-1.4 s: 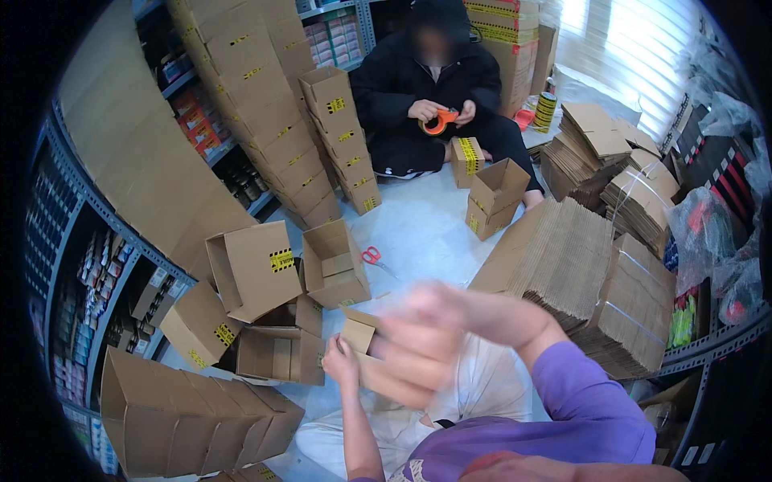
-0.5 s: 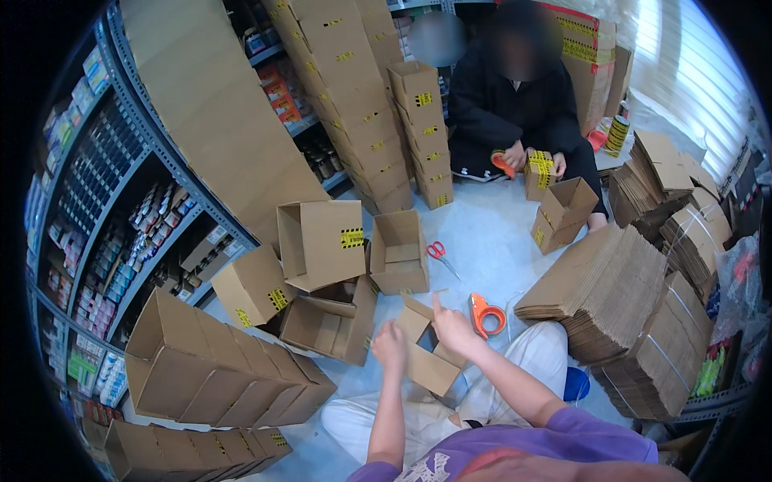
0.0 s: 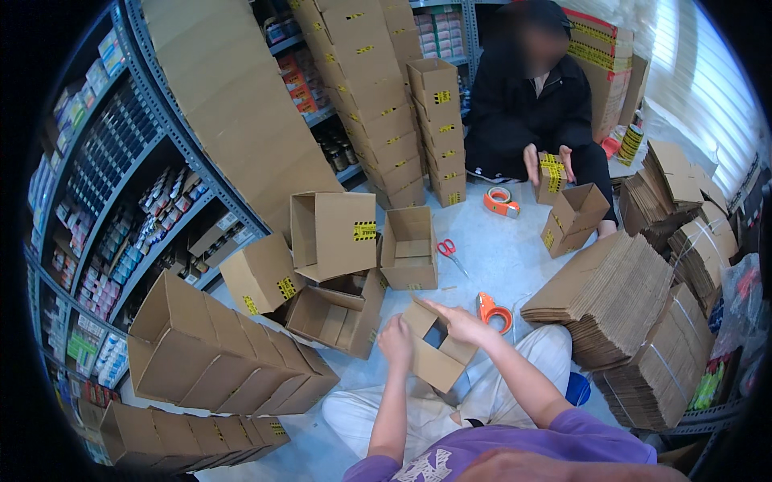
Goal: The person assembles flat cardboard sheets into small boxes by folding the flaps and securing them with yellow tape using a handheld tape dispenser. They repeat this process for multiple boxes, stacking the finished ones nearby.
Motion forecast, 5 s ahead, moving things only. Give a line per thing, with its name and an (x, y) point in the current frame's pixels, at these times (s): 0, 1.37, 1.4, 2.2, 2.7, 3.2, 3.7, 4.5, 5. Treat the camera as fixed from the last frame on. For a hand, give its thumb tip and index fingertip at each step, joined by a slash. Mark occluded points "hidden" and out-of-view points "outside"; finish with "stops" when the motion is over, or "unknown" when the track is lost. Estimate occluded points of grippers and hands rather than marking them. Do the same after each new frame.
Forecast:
right hand: (452, 327)/(425, 298) (412, 355)/(411, 327) (411, 355)/(410, 327) (407, 325)/(409, 278) (422, 356)/(423, 326) (428, 355)/(428, 326) (490, 338)/(485, 328) (475, 347)/(477, 334) (474, 348)/(477, 337)

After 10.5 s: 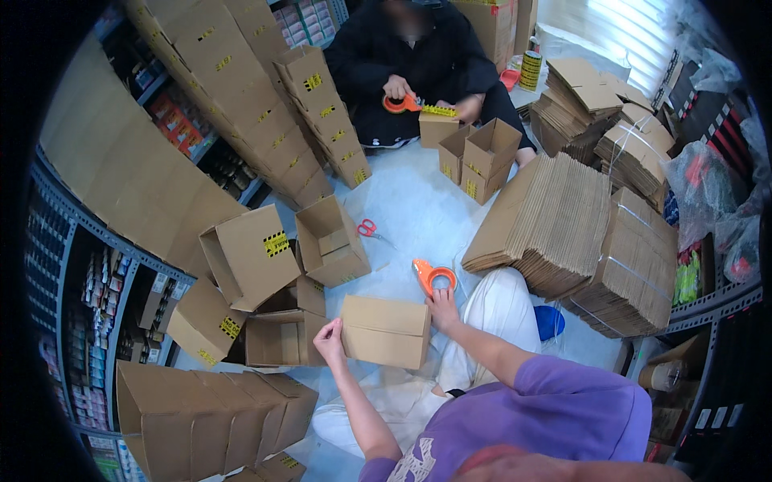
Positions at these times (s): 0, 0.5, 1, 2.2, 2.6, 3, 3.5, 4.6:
orange tape dispenser with yellow tape: (434, 278) (434, 278) (434, 278) (434, 278) (434, 278) (434, 278) (434, 275) (395, 287)
right hand: (431, 307)/(430, 297) (432, 308)/(428, 299) (430, 308)/(428, 297) (432, 309)/(422, 293) (430, 306)/(420, 290) (432, 306)/(429, 292) (432, 302)/(430, 292) (416, 310)/(412, 278)

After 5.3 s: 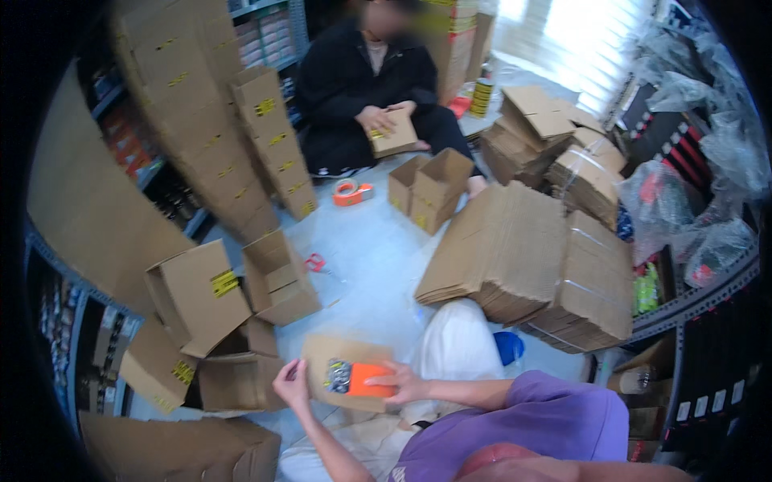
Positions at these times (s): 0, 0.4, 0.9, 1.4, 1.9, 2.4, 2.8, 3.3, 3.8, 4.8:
small brown cardboard box: (346, 372) (347, 373) (348, 371) (354, 369) (349, 372) (338, 378) (338, 378) (360, 366) (356, 377) (327, 360)
orange tape dispenser with yellow tape: (361, 378) (365, 380) (369, 373) (370, 326) (363, 373) (356, 374) (331, 376) (374, 387) (422, 389) (413, 341)
left hand: (301, 358)/(297, 357) (305, 363)/(299, 360) (310, 361)/(301, 357) (313, 358)/(304, 354) (311, 363)/(307, 362) (324, 370)/(330, 369) (294, 350)/(292, 352) (323, 349)/(321, 348) (333, 337)/(314, 321) (322, 402)/(349, 391)
right hand: (380, 394)/(365, 377) (383, 401)/(369, 382) (385, 394)/(376, 371) (390, 344)/(390, 304) (393, 388)/(375, 374) (390, 389)/(370, 376) (363, 386)/(335, 371) (399, 397)/(383, 379) (441, 404)/(426, 387) (433, 357)/(414, 339)

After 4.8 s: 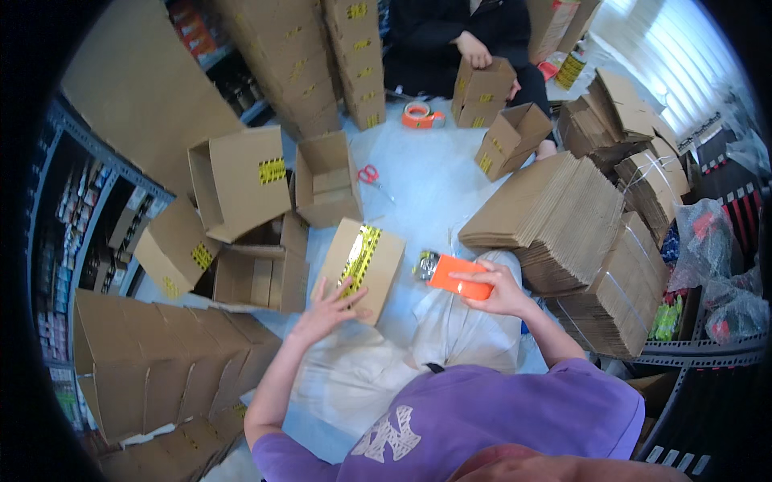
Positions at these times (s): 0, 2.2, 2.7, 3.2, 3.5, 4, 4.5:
small brown cardboard box: (359, 270) (353, 270) (356, 163) (339, 161) (324, 160) (316, 160) (316, 160)
orange tape dispenser with yellow tape: (455, 275) (425, 237) stops
left hand: (337, 314)/(368, 310) (363, 274)/(324, 250) (301, 220)/(282, 184) (337, 207)/(305, 170) (326, 191)/(299, 170) (354, 211)/(326, 191) (347, 274)/(329, 258)
right hand: (466, 299)/(455, 273) (405, 262)/(410, 246) (431, 182)/(398, 175) (399, 134)/(367, 129) (365, 141)/(360, 135) (506, 195)/(534, 197) (527, 174)/(550, 163)

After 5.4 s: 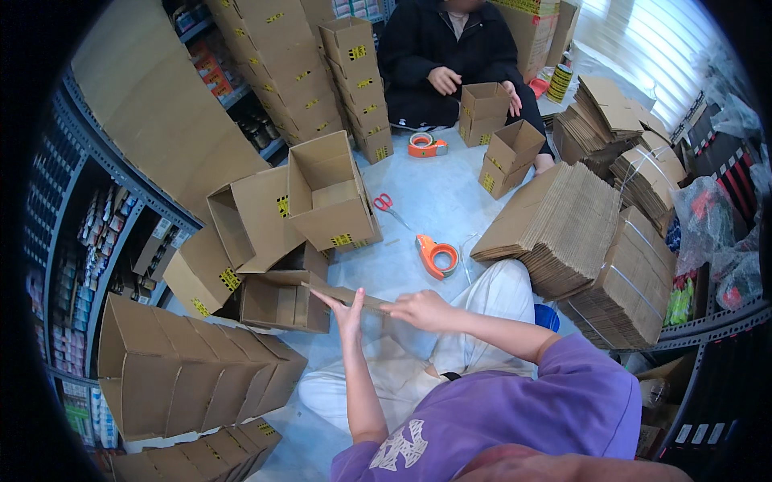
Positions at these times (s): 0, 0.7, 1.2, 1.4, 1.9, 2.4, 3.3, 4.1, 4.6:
small brown cardboard box: (350, 298) (378, 302) (395, 305) (397, 307) (398, 302) (408, 298) (400, 301) (403, 294) (401, 309)
left hand: (361, 292)/(312, 291) (332, 291)/(318, 286) (351, 295)/(350, 293) (354, 301)/(354, 302) (354, 296)/(342, 274) (365, 303)/(356, 269) (363, 326)/(360, 316) (378, 295)/(364, 288) (376, 290)/(366, 288)
right hand: (396, 321)/(380, 304) (374, 267)/(374, 260) (402, 326)/(408, 318) (390, 320)/(375, 296) (388, 294)/(369, 272) (395, 282)/(375, 260) (407, 232)/(401, 191) (411, 281)/(397, 253) (409, 326)/(396, 294)

